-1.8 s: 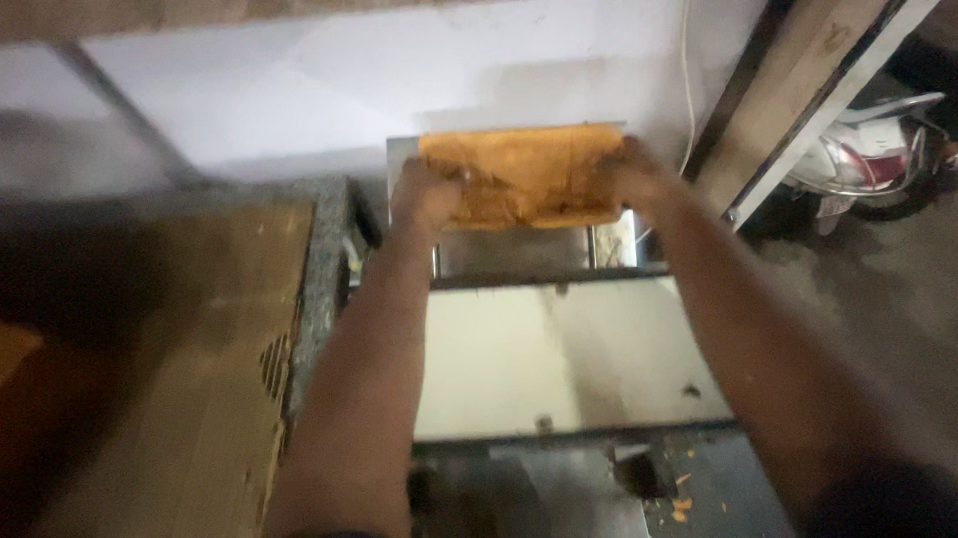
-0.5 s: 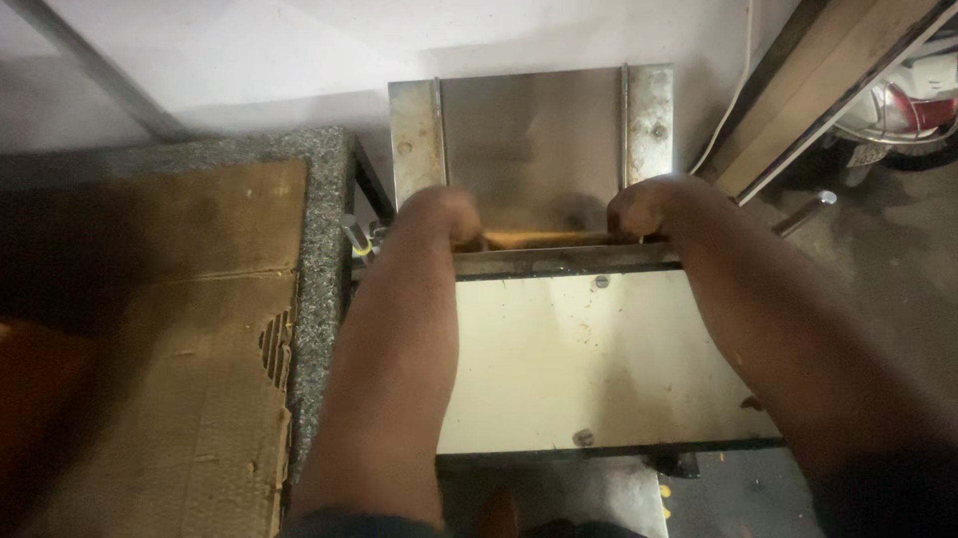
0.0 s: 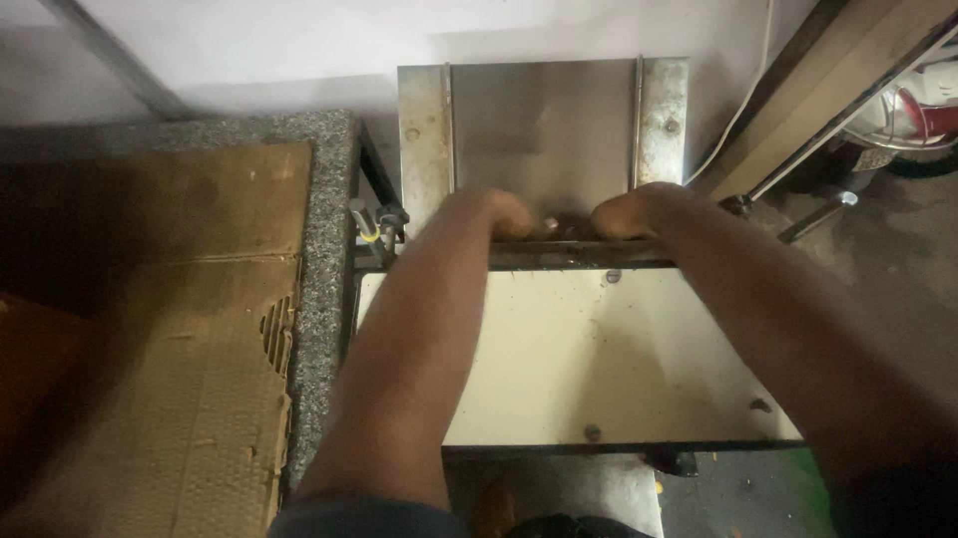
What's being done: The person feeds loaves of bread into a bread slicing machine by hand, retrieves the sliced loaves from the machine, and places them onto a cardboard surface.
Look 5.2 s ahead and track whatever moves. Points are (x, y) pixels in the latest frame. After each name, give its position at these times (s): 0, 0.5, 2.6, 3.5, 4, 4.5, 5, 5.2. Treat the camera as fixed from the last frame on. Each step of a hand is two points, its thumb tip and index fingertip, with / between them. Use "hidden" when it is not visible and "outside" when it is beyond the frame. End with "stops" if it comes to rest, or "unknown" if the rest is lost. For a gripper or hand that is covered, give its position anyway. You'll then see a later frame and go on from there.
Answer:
golden bread loaf: hidden outside (534, 171) (536, 198) (530, 219) (531, 222) (491, 229) (491, 229)
left hand: (553, 226)/(526, 228) (489, 182)/(480, 170) unknown
right hand: (595, 234)/(601, 233) (488, 204)/(487, 193) (669, 75)/(703, 52) (608, 191)/(609, 164) (610, 225)/(600, 207) (573, 222)/(563, 213) (536, 166)/(535, 162) (443, 74)/(425, 70)

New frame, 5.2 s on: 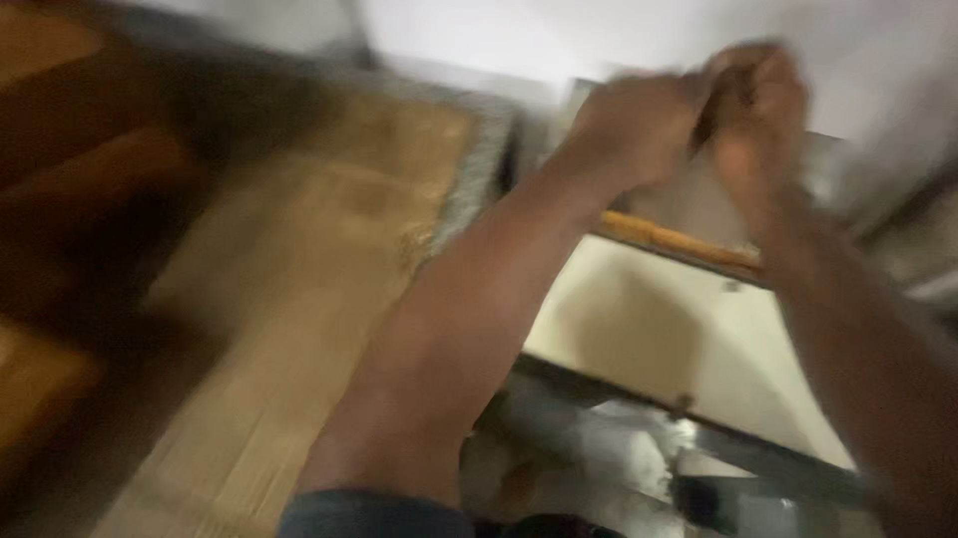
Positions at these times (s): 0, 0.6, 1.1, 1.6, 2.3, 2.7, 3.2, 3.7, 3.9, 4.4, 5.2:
golden bread loaf: (33, 392) (33, 392) (33, 421) (168, 143) (864, 84) (769, 186) (766, 208) (761, 208) (761, 206) (763, 219) (786, 184)
left hand: (682, 130)/(682, 107) outside outside outside (757, 45)/(723, 43) (711, 152)/(689, 127) (715, 163)/(683, 181) (700, 207)/(671, 159) (695, 213)/(668, 169) (718, 225)/(762, 164) (748, 142)/(780, 90)
right hand: (726, 85)/(711, 77) (4, 353)/(58, 329) outside/(54, 362) (217, 112)/(254, 100) outside (850, 211)/(876, 209) (837, 247)/(888, 189) (841, 246)/(895, 193) (840, 238)/(893, 191) (768, 252)/(774, 215) (743, 145)/(742, 149)

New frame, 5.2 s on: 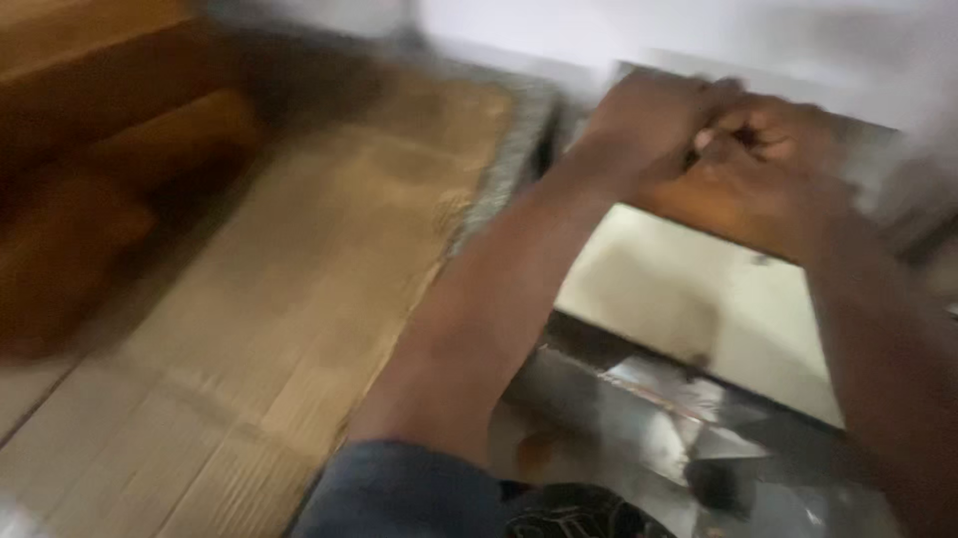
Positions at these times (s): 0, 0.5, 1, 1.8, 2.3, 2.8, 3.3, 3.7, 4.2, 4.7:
golden bread loaf: (60, 262) (60, 262) (104, 242) (115, 259) (191, 261) (322, 31) (869, 49) (793, 140) (771, 171) (768, 168)
left hand: (699, 138)/(730, 88) (56, 204)/outside outside outside outside/(4, 324) (73, 31)/outside outside/(742, 1) (780, 96)/(740, 82) (728, 151)/(697, 148) (713, 150)/(691, 162)
right hand: (690, 139)/(691, 143) (158, 258)/(186, 213) (53, 220)/(84, 171) (71, 214)/(115, 180) (178, 214)/(233, 194) (428, 80)/(481, 0) outside (925, 149)/outside (867, 188)/(872, 207) (842, 202)/(864, 196)

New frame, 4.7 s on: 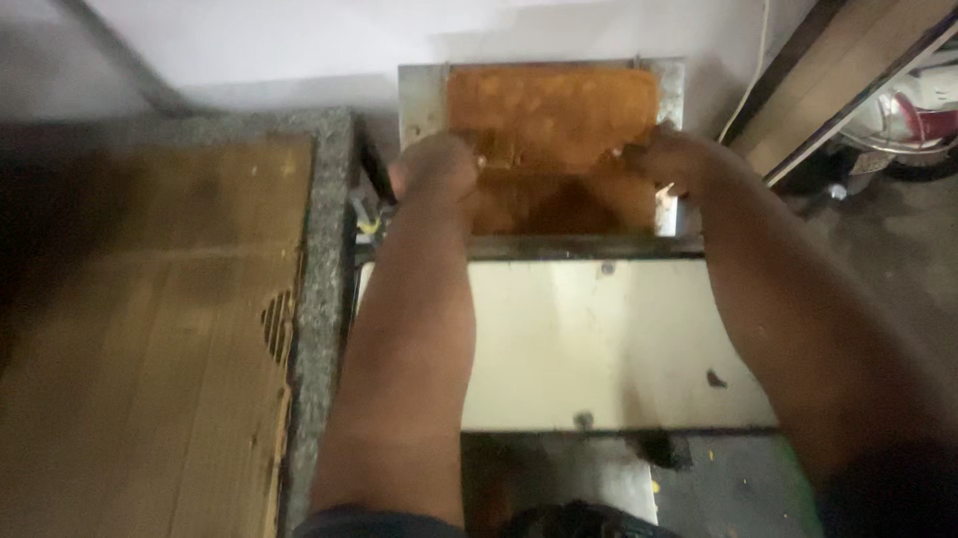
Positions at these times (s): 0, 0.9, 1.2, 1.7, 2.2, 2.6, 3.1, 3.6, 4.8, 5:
golden bread loaf: outside outside (569, 428) (583, 394) (600, 407) (584, 388) (576, 391) stops
left hand: (473, 150)/(460, 168) (549, 364)/(516, 330) (554, 381)/(519, 337) (565, 393)/(528, 344) (574, 408)/(533, 365) (546, 432)/(505, 404) (520, 418)/(497, 394) (510, 423)/(493, 395) (521, 423)/(510, 402) (520, 422)/(508, 401)
right hand: (611, 154)/(629, 134) (617, 416)/(619, 383) (626, 437)/(629, 409) (626, 419)/(636, 391) (640, 419)/(646, 406) (650, 425)/(664, 387) (633, 430)/(666, 394) (618, 437)/(633, 384) (627, 444)/(627, 407) (624, 445)/(624, 410)

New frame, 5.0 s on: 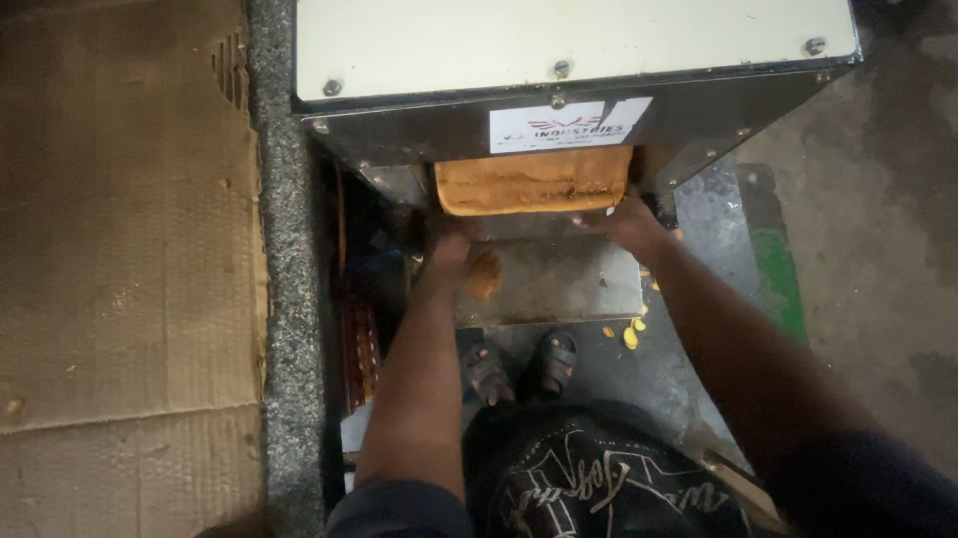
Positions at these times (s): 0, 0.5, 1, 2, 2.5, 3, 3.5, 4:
left hand: (482, 224)/(471, 211) (470, 210)/(451, 199) (478, 209)/(476, 201) (478, 213)/(472, 200) (484, 203)/(481, 201) (478, 214)/(468, 196) (483, 213)/(469, 204) (483, 218)/(472, 206)
right hand: (577, 219)/(579, 193) (589, 192)/(594, 177) (583, 196)/(596, 177) (584, 202)/(598, 181) (586, 209)/(592, 189) (577, 215)/(594, 187) (579, 214)/(588, 187) (581, 222)/(594, 188)

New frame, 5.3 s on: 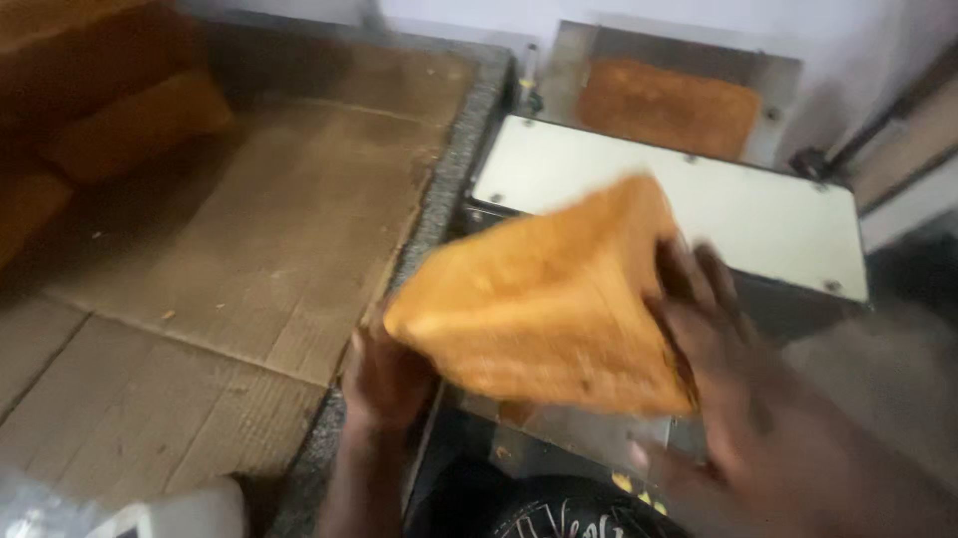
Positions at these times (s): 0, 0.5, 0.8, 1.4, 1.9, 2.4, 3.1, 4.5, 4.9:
golden bread loaf: (546, 306) (314, 111) (298, 115) (285, 81) (303, 39) (305, 36) (295, 14) stops
golden bread loaf: (90, 67) (90, 67) (90, 67) (90, 67) (90, 67) (90, 67) (90, 67) outside (737, 58)
left hand: (358, 324)/(417, 287) (252, 180)/(307, 163) (268, 174)/(261, 189) (339, 158)/(335, 164) (348, 121)/(338, 112) (355, 116)/(346, 102) (238, 114)/(207, 94) (12, 108)/(39, 28) (644, 32)/outside
right hand: (632, 431)/(657, 281) (313, 134)/(293, 24) (310, 136)/(291, 38) (318, 114)/(310, 17) (330, 108)/(359, 83) (336, 108)/(357, 83) (335, 142)/(319, 120) (361, 102)/outside (873, 50)/(903, 32)

